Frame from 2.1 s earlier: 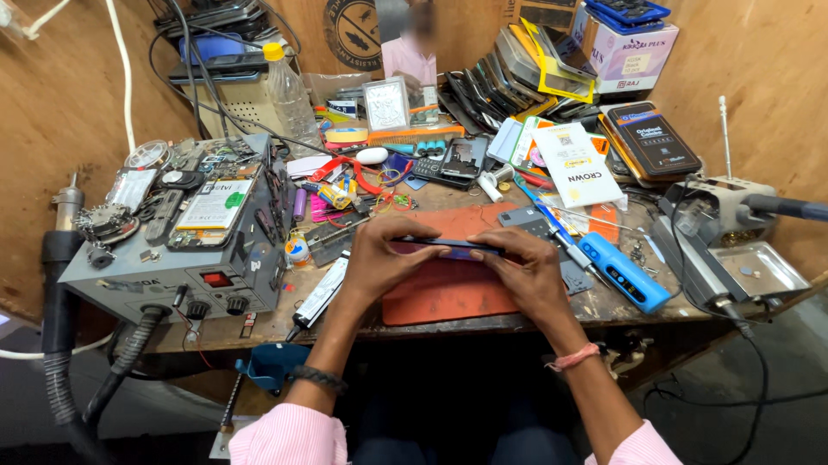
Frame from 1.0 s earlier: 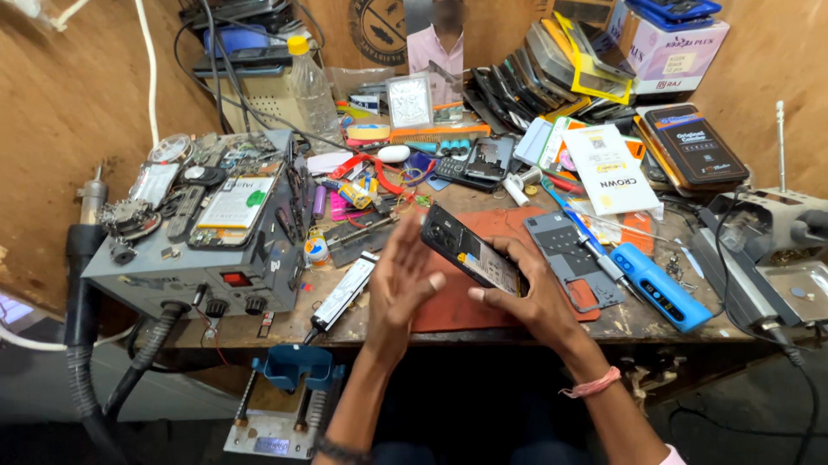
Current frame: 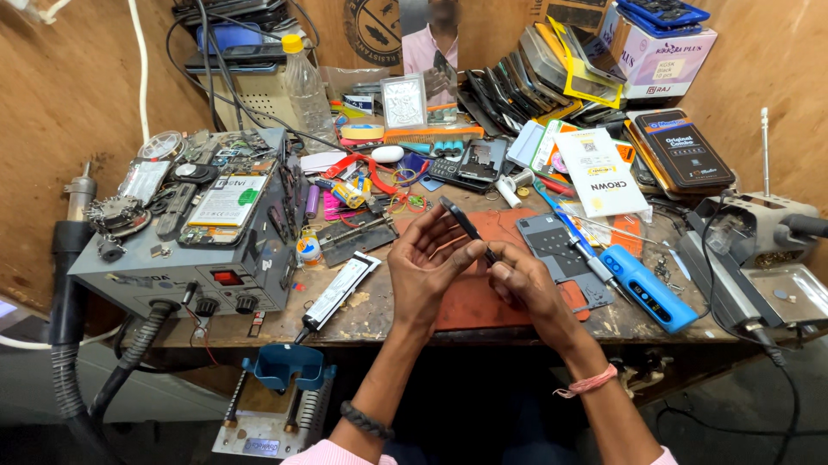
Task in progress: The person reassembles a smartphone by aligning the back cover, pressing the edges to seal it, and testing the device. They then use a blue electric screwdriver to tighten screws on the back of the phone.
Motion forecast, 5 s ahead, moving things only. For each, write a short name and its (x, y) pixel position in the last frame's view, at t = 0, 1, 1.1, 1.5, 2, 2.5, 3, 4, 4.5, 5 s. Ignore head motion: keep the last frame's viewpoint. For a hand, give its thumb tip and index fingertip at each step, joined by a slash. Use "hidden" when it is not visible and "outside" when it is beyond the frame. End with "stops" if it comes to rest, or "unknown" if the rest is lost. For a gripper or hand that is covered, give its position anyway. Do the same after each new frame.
dark smartphone with exposed battery: (470, 232) (476, 235) (477, 234) (467, 266) (470, 273) (466, 272) (474, 271) (474, 272) stops
left hand: (474, 248)/(445, 204) (486, 261)/(457, 201) (484, 261)/(461, 203) (437, 274)/(435, 219) (452, 284)/(456, 266) (456, 281)/(455, 265) (455, 281)/(456, 271) (455, 282)/(455, 265) stops
right hand: (498, 268)/(476, 261) (496, 271)/(477, 245) (494, 276)/(477, 244) (473, 294)/(462, 266) (477, 281)/(478, 262) (480, 285)/(475, 267) (480, 282)/(476, 262) (480, 282)/(475, 267) (469, 275)/(472, 266) (468, 274)/(470, 270)

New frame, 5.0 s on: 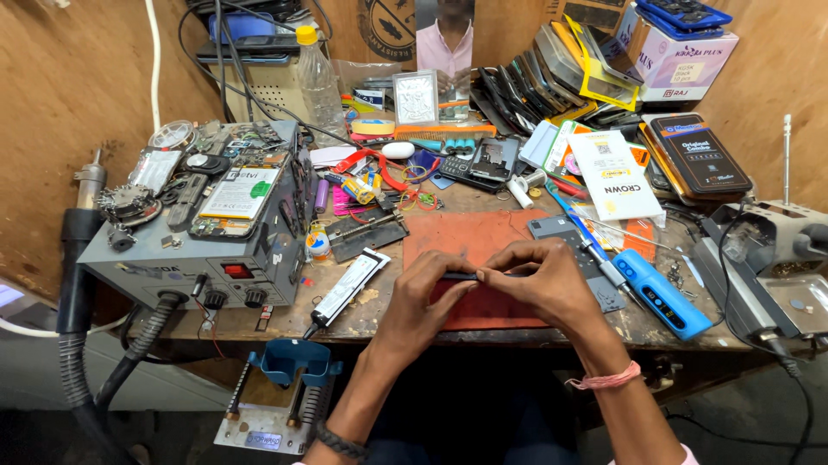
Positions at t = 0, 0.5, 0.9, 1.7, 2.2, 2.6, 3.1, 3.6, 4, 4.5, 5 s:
dark smartphone with exposed battery: (483, 275) (481, 274) (482, 275) (481, 277) (482, 273) (493, 274) (487, 269) (495, 270) (502, 270) (511, 271) (513, 271)
left hand: (472, 286)/(466, 267) (472, 286)/(455, 260) (471, 287)/(464, 269) (470, 289)/(464, 271) (472, 285)/(467, 267) (472, 283)/(467, 265) (475, 282)/(470, 258) (480, 279)/(476, 255) (484, 276)/(479, 260) stops
right hand: (483, 275)/(484, 271) (487, 274)/(488, 272) (487, 276)/(491, 276) (488, 277)/(492, 274) (487, 278)/(488, 270) (497, 286)/(494, 267) (496, 280)/(492, 265) (507, 279)/(503, 263) (518, 282)/(519, 258) (538, 282)/(541, 259) (544, 284)/(542, 261)

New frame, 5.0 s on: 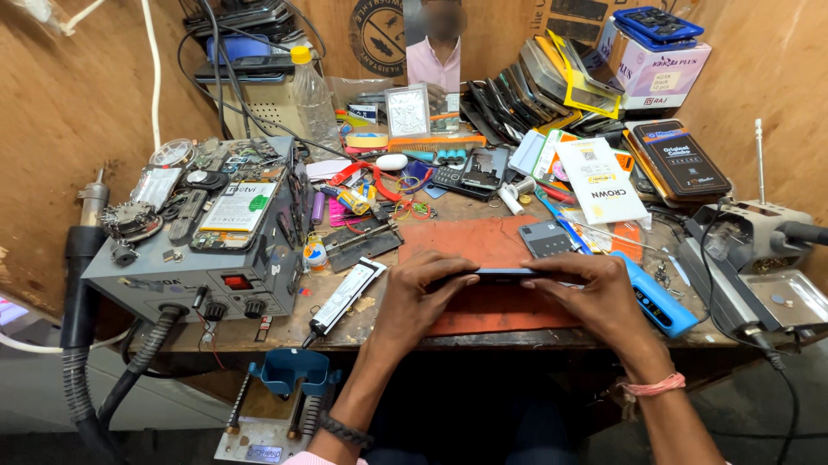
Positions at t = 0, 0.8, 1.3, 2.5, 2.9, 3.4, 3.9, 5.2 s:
dark smartphone with exposed battery: (502, 274) (515, 257) (495, 263) (498, 243) (507, 249) (506, 260) stops
left hand: (472, 280)/(471, 264) (490, 258)/(494, 241) (465, 272)/(468, 245) (491, 299)/(486, 260) (513, 310)/(507, 266) (513, 302)/(465, 216) (487, 273)/(472, 225) (533, 302)/(479, 225)
right hand: (532, 286)/(530, 263) (545, 271)/(542, 246) (521, 274)/(517, 251) (519, 245)/(482, 235) (531, 245)/(478, 232) (546, 243)/(484, 239) (547, 242)/(496, 236) (556, 251)/(505, 242)

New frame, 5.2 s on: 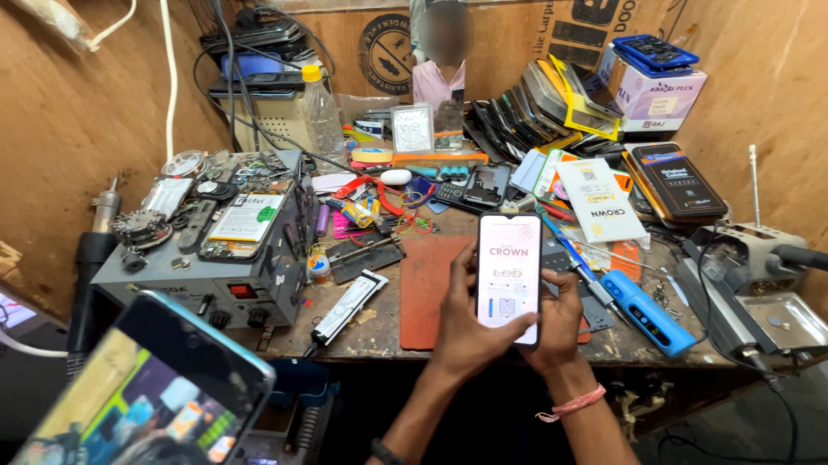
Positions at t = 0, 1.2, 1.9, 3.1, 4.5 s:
left hand: (531, 317)/(480, 242) (503, 299)/(482, 251) (560, 353)/(532, 296) (507, 329)/(444, 248) (478, 302)/(440, 237)
right hand: (554, 269)/(505, 259) (548, 268)/(493, 264) (544, 262)/(474, 256) (553, 255)/(489, 247) (543, 265)/(490, 264)

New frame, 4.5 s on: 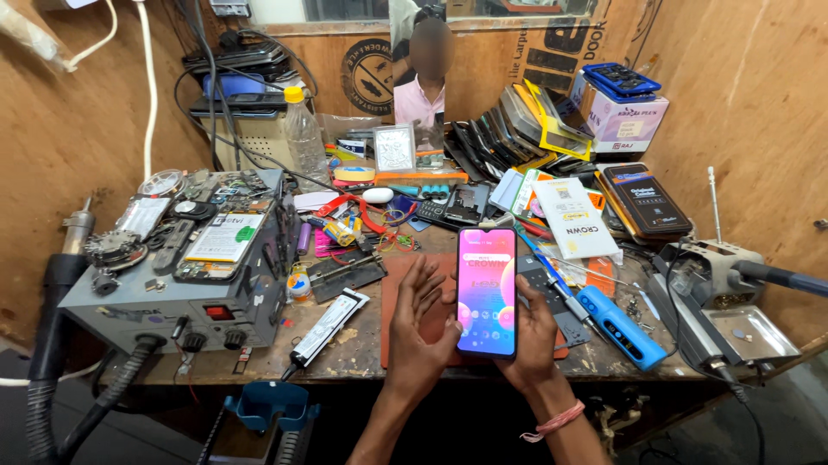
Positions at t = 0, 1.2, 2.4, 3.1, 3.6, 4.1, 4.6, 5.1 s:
dark smartphone with exposed battery: (486, 293) (495, 280) stops
left hand: (461, 320)/(423, 255) (467, 337)/(470, 313) (500, 352)/(496, 329) (493, 352)/(478, 307) (499, 349)/(476, 296) (519, 379)/(501, 326) (502, 341)/(477, 286) (515, 366)/(500, 322)
right hand: (524, 282)/(473, 282) (531, 265)/(473, 261) (537, 268)/(489, 257) (525, 275)/(480, 266) (526, 274)/(482, 265) (534, 269)/(482, 258) (525, 283)/(488, 271) (528, 280)/(483, 268)

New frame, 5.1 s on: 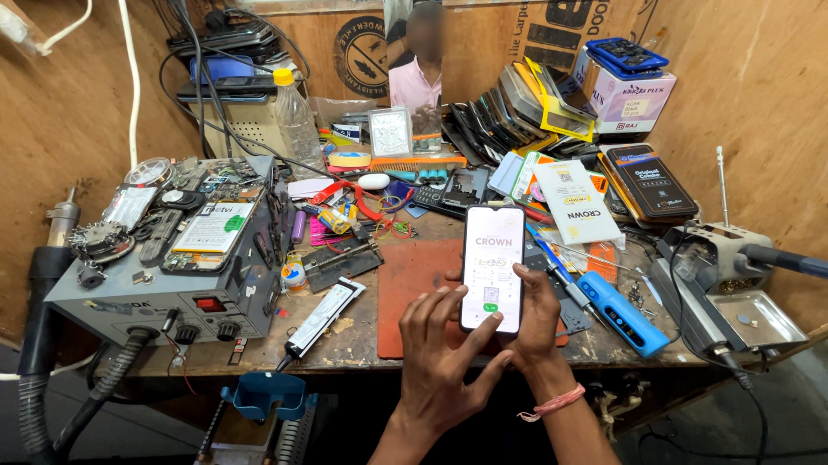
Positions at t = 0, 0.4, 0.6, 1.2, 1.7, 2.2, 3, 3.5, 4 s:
dark smartphone with exposed battery: (493, 270) (491, 271) (486, 273) (492, 272) (494, 270) (493, 271) (444, 289) (451, 295) (449, 300)
left hand: (510, 357)/(495, 313) (509, 329)/(474, 261) (516, 336)/(489, 266) (505, 339)/(474, 288) (511, 356)/(492, 304) (505, 369)/(485, 329) (394, 304)/(383, 243) (409, 320)/(419, 259) (426, 326)/(423, 249)
right hand: (524, 269)/(478, 257) (514, 275)/(477, 264) (516, 272)/(476, 265) (510, 285)/(476, 275) (521, 276)/(481, 267) (533, 262)/(479, 251) (443, 318)/(452, 253) (453, 328)/(453, 274) (478, 323)/(482, 276)

